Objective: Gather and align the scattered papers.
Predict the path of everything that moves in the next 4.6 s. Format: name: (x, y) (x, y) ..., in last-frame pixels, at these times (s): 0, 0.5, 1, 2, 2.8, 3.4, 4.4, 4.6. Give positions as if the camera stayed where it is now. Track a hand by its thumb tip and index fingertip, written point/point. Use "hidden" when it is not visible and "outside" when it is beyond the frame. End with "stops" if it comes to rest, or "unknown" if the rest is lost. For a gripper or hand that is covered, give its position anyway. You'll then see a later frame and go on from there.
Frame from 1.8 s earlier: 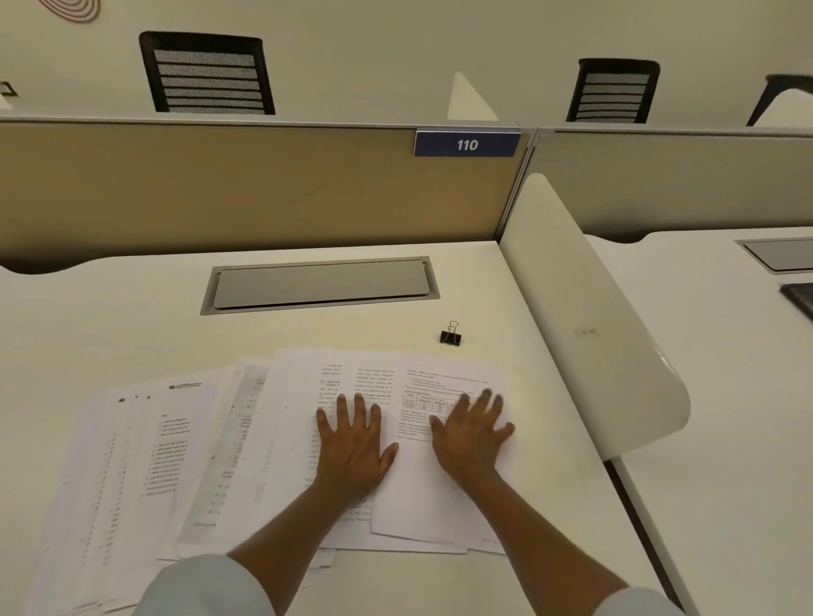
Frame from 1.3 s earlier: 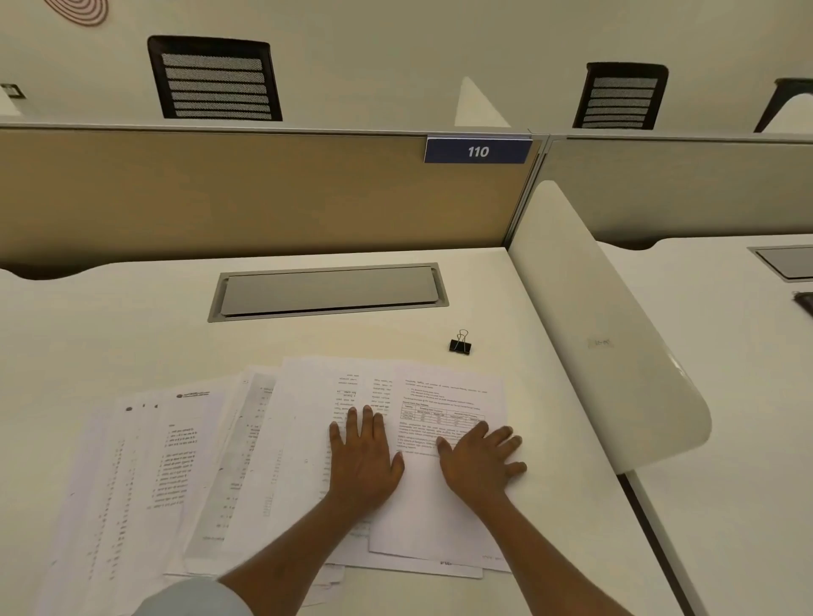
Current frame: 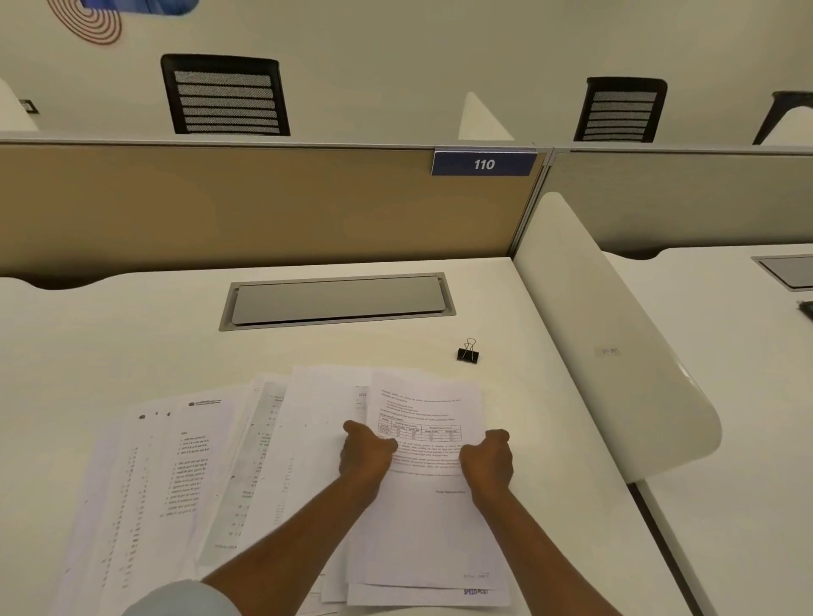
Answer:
stack of white printed papers: (427, 472) (403, 470) (399, 468) (380, 462) (380, 459) (356, 459) (361, 462) (350, 461)
left hand: (395, 445)/(372, 432) (358, 435)/(352, 430) (356, 436)/(341, 422) (337, 430)/(317, 420) (337, 438)/(327, 418) (306, 433)/(297, 427) (322, 455)/(328, 425) (311, 447)/(312, 425)
right hand: (471, 453)/(485, 443) (452, 457)/(454, 448) (443, 453)/(458, 432) (423, 446)/(435, 429) (419, 443)/(423, 438) (396, 438)/(402, 436) (413, 455)/(421, 429) (401, 453)/(403, 439)

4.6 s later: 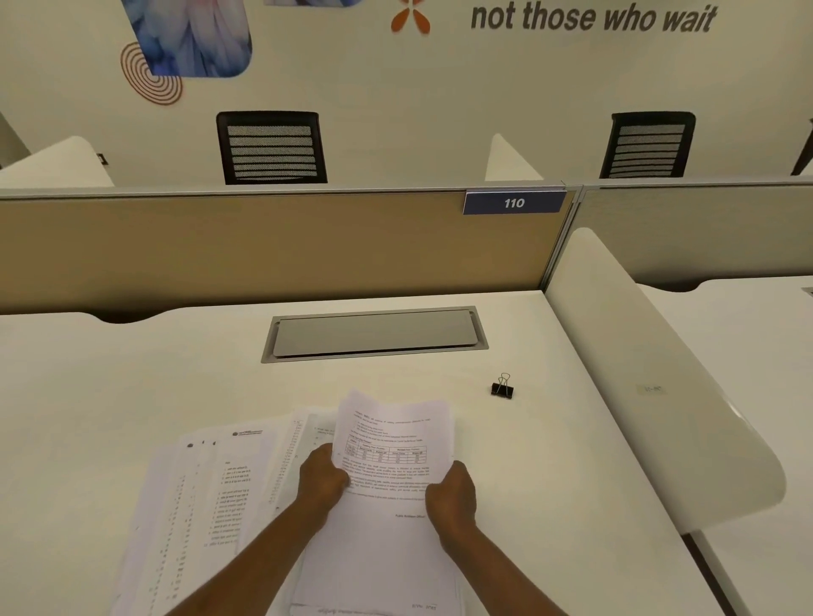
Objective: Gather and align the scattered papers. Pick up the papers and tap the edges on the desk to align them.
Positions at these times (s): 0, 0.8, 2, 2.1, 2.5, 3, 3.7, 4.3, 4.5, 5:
stack of white printed papers: (386, 497) (364, 496) (359, 498) (359, 498) (359, 498) (363, 491) (395, 416) (423, 414) (425, 437) (430, 438)
left hand: (348, 481)/(349, 458) (332, 476)/(317, 455) (329, 472)/(294, 470) (328, 472)/(293, 471) (327, 467)/(292, 464) (334, 487)/(333, 454) (358, 417)/(356, 381) (390, 414)/(380, 376) (400, 435)/(387, 401) (403, 435)/(393, 402)
right hand: (437, 490)/(438, 476) (409, 489)/(416, 476) (411, 488)/(412, 479) (411, 488)/(414, 478) (408, 490)/(415, 473) (414, 488)/(410, 465) (447, 416)/(464, 384) (469, 421)/(474, 398) (468, 451)/(471, 426) (473, 453)/(478, 429)

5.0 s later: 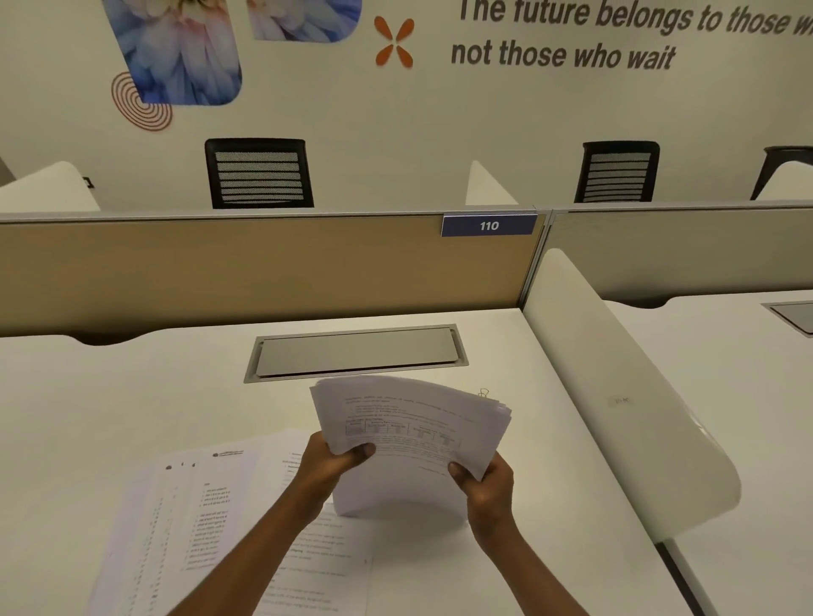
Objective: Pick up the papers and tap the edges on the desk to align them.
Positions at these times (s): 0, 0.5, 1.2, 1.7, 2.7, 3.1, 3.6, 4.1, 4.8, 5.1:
stack of white printed papers: (406, 451) (405, 449) (405, 448) (404, 450) (404, 457) (369, 492) (331, 520) (323, 529) (305, 529) (307, 529)
left hand: (379, 447)/(371, 416) (351, 364)/(349, 375) (379, 427)/(370, 412) (374, 437)/(367, 421) (374, 437)/(368, 432) (339, 462)/(325, 454) (280, 493)/(278, 501) (273, 501)/(271, 498) (265, 508)/(258, 492) (264, 509)/(254, 495)
right hand: (449, 465)/(454, 441) (445, 456)/(447, 437) (443, 462)/(442, 444) (442, 470)/(441, 455) (440, 463)/(445, 452) (405, 487)/(405, 468) (369, 518)/(368, 509) (371, 525)/(377, 519) (357, 526)/(363, 517) (346, 522)/(359, 511)

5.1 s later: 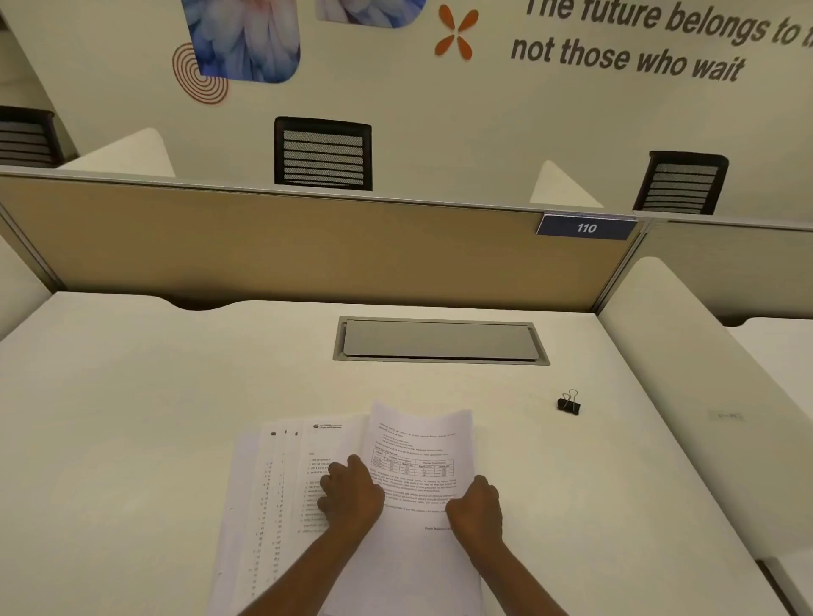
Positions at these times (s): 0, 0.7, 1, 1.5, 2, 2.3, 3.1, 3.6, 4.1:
stack of white printed papers: (414, 507) (410, 503) (400, 505) (396, 506) (397, 501) (374, 492) (365, 498) stops
left hand: (371, 483)/(357, 469) (364, 484)/(364, 478) (348, 485)/(340, 478) (358, 489)/(343, 472) (356, 478)/(352, 465) (329, 472)/(325, 463) (316, 474)/(305, 463) (331, 482)/(310, 477) (328, 478)/(303, 476)
right hand: (456, 504)/(464, 495) (453, 501)/(449, 488) (445, 498)/(444, 488) (442, 500)/(441, 491) (445, 494)/(452, 469) (422, 485)/(418, 468) (411, 490)/(409, 473) stops

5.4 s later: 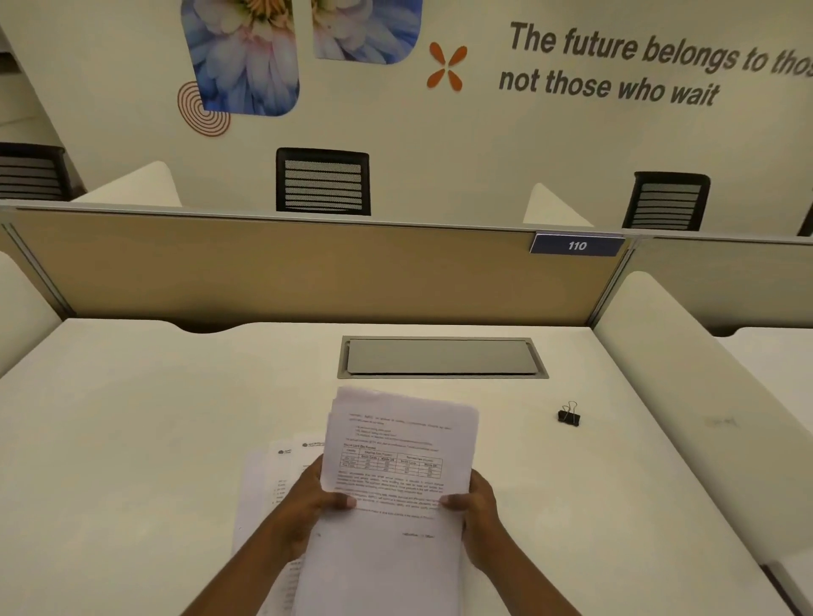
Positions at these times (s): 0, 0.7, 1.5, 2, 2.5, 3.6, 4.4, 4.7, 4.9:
stack of white printed papers: (394, 505) (472, 451) (481, 468) (484, 459) (504, 459) (511, 462) (510, 461) (496, 459) (483, 457)
left hand: (361, 512)/(361, 460) (438, 432)/(434, 414) (466, 467)/(449, 444) (468, 467)/(446, 444) (473, 422)/(443, 406) (448, 368)/(410, 383) (427, 369)/(417, 386) (466, 383)/(423, 389) (463, 444)/(434, 426)
right hand: (437, 509)/(435, 474) (516, 464)/(518, 441) (517, 487)/(514, 467) (529, 472)/(522, 448) (577, 406)/(559, 394) (568, 382)/(553, 378) (586, 420)/(550, 398) (520, 457)/(523, 440) (519, 453)/(519, 442)

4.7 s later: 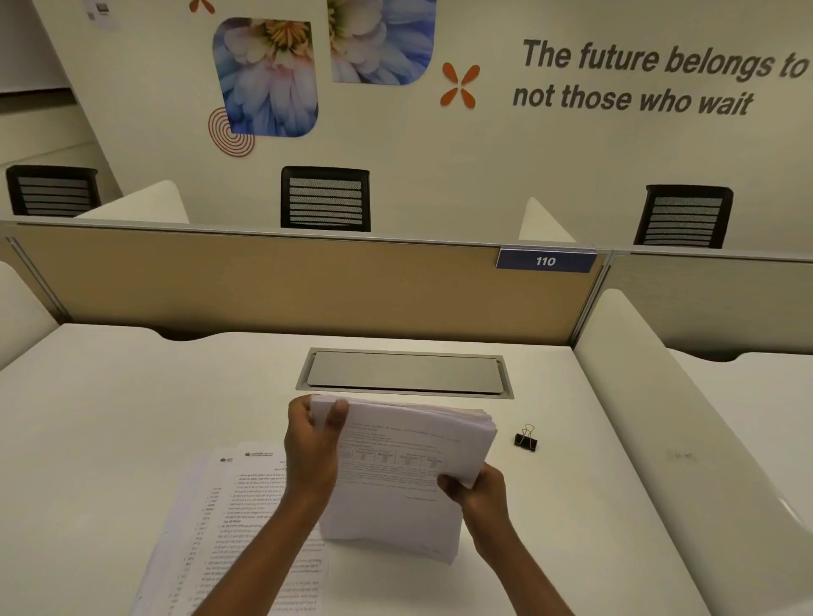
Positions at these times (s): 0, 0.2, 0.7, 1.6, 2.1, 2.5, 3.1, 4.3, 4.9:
stack of white printed papers: (395, 480) (392, 477) (400, 463) (403, 466) (407, 470) (405, 469) (407, 464) (285, 520) (275, 531)
left hand: (349, 399)/(328, 403) (362, 462)/(349, 442) (372, 464)/(364, 441) (339, 375)/(337, 387) (356, 370)/(330, 384) (335, 363)/(329, 384) (378, 471)/(373, 446) (235, 507)/(243, 504) (223, 516)/(219, 506)
right hand: (434, 480)/(438, 462) (436, 476)/(433, 463) (443, 471)/(446, 461) (441, 479)/(445, 459) (442, 480)/(447, 459) (442, 480)/(444, 461) (437, 485)/(443, 468) (324, 518)/(323, 506) (309, 519)/(318, 513)

